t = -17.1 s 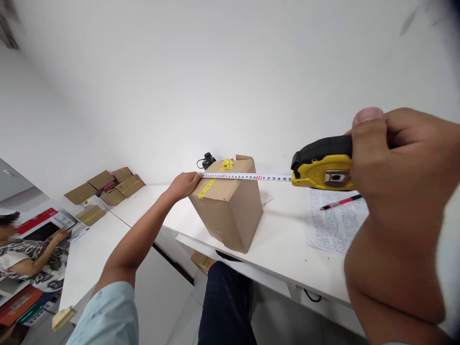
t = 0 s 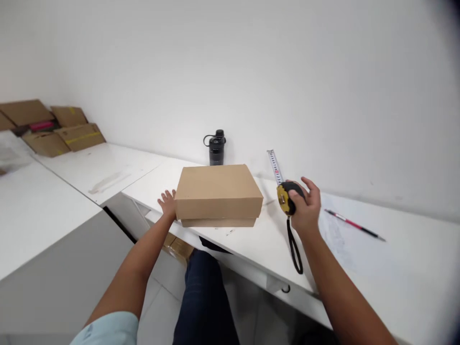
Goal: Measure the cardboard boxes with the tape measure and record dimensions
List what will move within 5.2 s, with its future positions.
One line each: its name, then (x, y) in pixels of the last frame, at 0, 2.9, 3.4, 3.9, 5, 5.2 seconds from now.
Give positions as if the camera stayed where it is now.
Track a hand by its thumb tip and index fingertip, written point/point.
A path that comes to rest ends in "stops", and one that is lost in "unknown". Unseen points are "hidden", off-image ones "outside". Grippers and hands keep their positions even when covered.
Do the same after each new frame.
yellow and black tape measure: (290, 197) (216, 181) (233, 182) (226, 181) (267, 179) (265, 178)
left hand: (181, 202)/(177, 193) (205, 181)/(201, 172) (206, 173)/(199, 172) (201, 172)/(197, 173) (193, 169)/(195, 176) (192, 169)/(194, 176)
right hand: (289, 192)/(299, 179) (193, 173)/(205, 177) (220, 165)/(221, 171) (217, 168)/(228, 175) (262, 161)/(262, 172) (261, 161)/(263, 172)

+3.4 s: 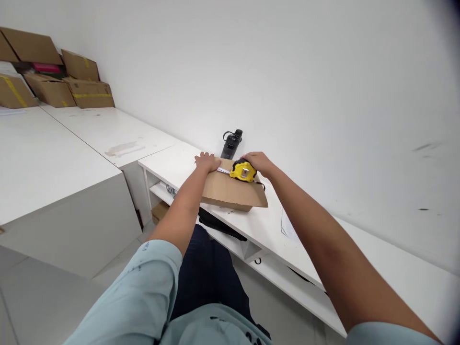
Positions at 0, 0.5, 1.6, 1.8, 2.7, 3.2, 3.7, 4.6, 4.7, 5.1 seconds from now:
yellow and black tape measure: (243, 171) (238, 168) (270, 174) (270, 173) (263, 171) (266, 173) (277, 178) (269, 196) (258, 195) (243, 190)
left hand: (221, 158)/(213, 156) (218, 156)/(212, 156) (213, 152)/(210, 158) (212, 151)/(210, 158) (217, 153)/(207, 151) (216, 152)/(209, 151) (219, 148)/(214, 146) (228, 157)/(223, 148) (229, 157)/(225, 154) (226, 161)/(222, 156)
right hand: (239, 154)/(237, 159) (237, 156)/(242, 163) (271, 159)/(268, 168) (270, 159)/(268, 168) (265, 157)/(263, 166) (271, 161)/(267, 168) (285, 162)/(283, 168) (270, 178)/(273, 181) (259, 178)/(261, 183) (242, 183)/(245, 183)

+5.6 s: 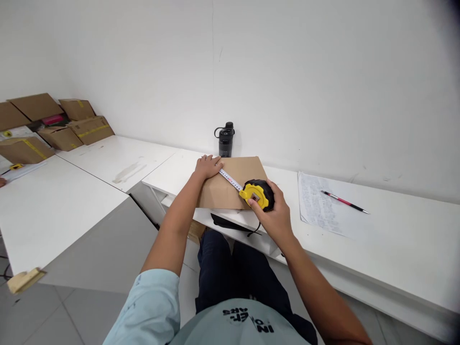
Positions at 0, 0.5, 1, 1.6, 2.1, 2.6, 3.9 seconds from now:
yellow and black tape measure: (257, 195) (234, 213) (216, 217) (211, 217) (213, 197) (210, 201) (207, 193)
left hand: (223, 162)/(220, 157) (213, 158)/(213, 149) (216, 160)/(219, 155) (219, 157)/(221, 161) (219, 158)/(219, 159) stops
right hand: (251, 199)/(266, 181) (226, 216)/(240, 193) (200, 223)/(213, 200) (202, 216)/(205, 201) (205, 196)/(208, 184) (206, 201)/(205, 190) (204, 195)/(203, 183)

